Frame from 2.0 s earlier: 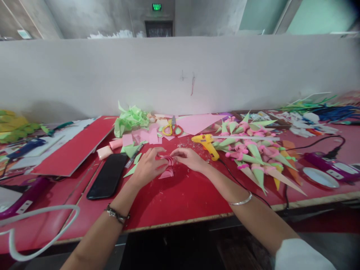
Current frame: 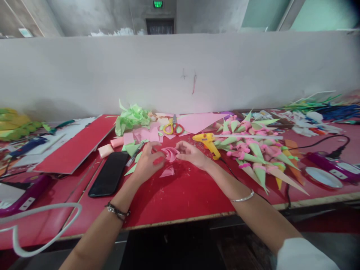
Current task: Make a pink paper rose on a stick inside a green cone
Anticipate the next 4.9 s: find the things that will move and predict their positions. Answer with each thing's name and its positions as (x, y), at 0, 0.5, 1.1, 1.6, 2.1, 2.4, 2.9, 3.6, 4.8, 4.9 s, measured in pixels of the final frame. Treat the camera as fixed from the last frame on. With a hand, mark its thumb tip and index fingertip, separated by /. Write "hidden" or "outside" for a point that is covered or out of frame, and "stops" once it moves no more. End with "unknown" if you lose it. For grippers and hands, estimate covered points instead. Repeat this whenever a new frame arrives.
curled pink paper rose center: (170, 154) (170, 156) (172, 156) (180, 149) (179, 149) stops
curled pink paper petal piece: (168, 173) (168, 173) (168, 173) (168, 173) (170, 171) (168, 165) (168, 162) (167, 160) (173, 163) (174, 163)
left hand: (163, 159)/(165, 159) (164, 159)/(165, 159) (163, 160)/(165, 159) (169, 164)/(171, 165) (169, 177)/(173, 168) (168, 169)/(170, 156) (167, 168)/(171, 154) (165, 166)/(170, 151) (164, 161)/(169, 145) (165, 162)/(170, 146)
right hand: (176, 157)/(177, 150) (177, 159)/(178, 155) (179, 154)/(178, 153) (185, 148)/(186, 149) (181, 147)/(185, 155) (174, 160)/(173, 159) (171, 164)/(170, 159) (174, 162)/(170, 157) (181, 148)/(177, 148) (178, 154)/(173, 152)

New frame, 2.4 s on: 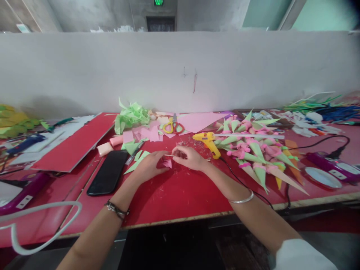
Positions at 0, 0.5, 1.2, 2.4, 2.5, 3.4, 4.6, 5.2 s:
curled pink paper petal piece: (168, 164) (168, 161) (166, 159) (173, 162) (174, 162) (174, 159) (164, 144) (164, 144)
yellow hot glue gun: (208, 141) (208, 141) (208, 141) (208, 141) (208, 141) (208, 141) (208, 141) (200, 127)
left hand: (168, 168)/(170, 155) (167, 167)/(171, 153) (165, 165)/(170, 150) (164, 160)/(169, 144) (165, 161)/(170, 145) (173, 168)/(172, 165) (165, 153)/(164, 153) (153, 147)/(157, 146)
right hand: (174, 159)/(173, 158) (171, 163)/(169, 158) (174, 161)/(170, 156) (181, 147)/(177, 147) (178, 153)/(173, 151) (177, 167)/(170, 159) (212, 151)/(216, 148) (193, 139)/(197, 138)

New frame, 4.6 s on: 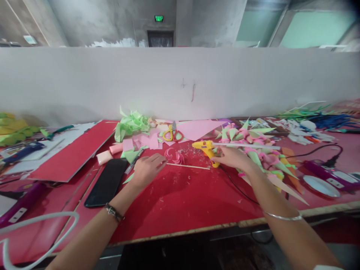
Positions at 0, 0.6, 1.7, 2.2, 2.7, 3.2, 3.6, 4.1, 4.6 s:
yellow hot glue gun: (206, 149) (200, 136) (189, 152) (189, 152) (190, 150) (191, 149) (192, 148) (200, 142) (205, 142)
left hand: (165, 161)/(164, 161) (154, 155)/(158, 155) (154, 156)/(157, 158) (154, 157)/(157, 158) (153, 157)/(156, 158) (153, 156)/(155, 158) (153, 156)/(155, 158) (155, 157)/(156, 157) (157, 157)/(155, 158)
right hand: (212, 159)/(216, 156) (193, 148)/(197, 146) (189, 164)/(186, 158) (191, 163)/(188, 159) (192, 161)/(191, 160) (194, 159)/(195, 158) (194, 158)/(196, 159) (200, 148)/(202, 146) (205, 148)/(207, 147)

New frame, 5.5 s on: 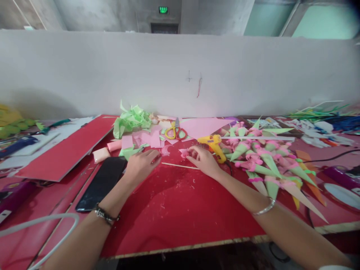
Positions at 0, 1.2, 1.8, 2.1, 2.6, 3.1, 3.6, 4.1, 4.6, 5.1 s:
curled pink paper rose center: (184, 153) (186, 157) (185, 158) (186, 159) (186, 158) (185, 166) (182, 170) (181, 172) stops
curled pink paper petal piece: (165, 151) (165, 151) (172, 161) (175, 163) (176, 163) (178, 168) (178, 171) (178, 173) (179, 173) (183, 175)
left hand: (159, 157)/(157, 157) (160, 160)/(159, 160) (165, 165)/(163, 166) (167, 166)/(165, 167) (168, 167)/(165, 168) (167, 171)/(168, 171) (168, 172)/(169, 172) (168, 173)/(169, 173) (170, 171)/(171, 171) (176, 172)/(173, 173)
right hand: (188, 157)/(188, 154) (189, 156)/(186, 153) (192, 160)/(185, 156) (192, 161)/(185, 156) (189, 157)/(188, 158) (188, 165)/(189, 167) (188, 167)/(188, 169) (186, 170)/(182, 167) (185, 167)/(181, 167) (183, 169)/(184, 173)

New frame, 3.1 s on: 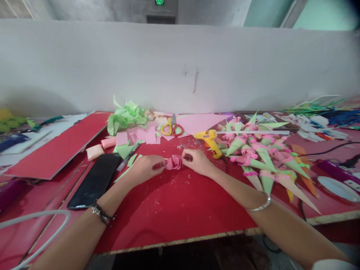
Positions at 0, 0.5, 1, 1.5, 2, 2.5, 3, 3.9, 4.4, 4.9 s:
curled pink paper rose center: (177, 161) (175, 165) (174, 167) (174, 167) (172, 169) stops
curled pink paper petal piece: (170, 164) (171, 166) (171, 168) (171, 167) (175, 170) (176, 169) (176, 170) stops
left hand: (162, 167)/(163, 167) (162, 168)/(164, 168) (163, 169)/(164, 169) (165, 167)/(166, 167) (170, 168)/(168, 169) stops
right hand: (183, 160)/(184, 162) (183, 162)/(183, 165) (181, 165)/(176, 163) (179, 163)/(175, 163) (178, 164)/(178, 168) (178, 163)/(179, 167) (177, 165)/(178, 169) stops

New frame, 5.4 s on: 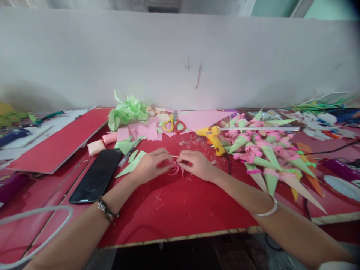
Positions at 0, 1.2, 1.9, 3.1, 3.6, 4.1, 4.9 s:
left hand: (172, 165)/(171, 163) (176, 176)/(181, 155) (172, 162)/(171, 161) (171, 163)/(172, 163) (171, 163)/(171, 164) (182, 186)/(180, 147) (174, 170)/(180, 149)
right hand: (179, 163)/(178, 166) (179, 166)/(179, 170) (180, 161)/(178, 161) (180, 162)/(178, 164) (180, 162)/(178, 164) (179, 166)/(179, 168) (177, 171)/(177, 164)

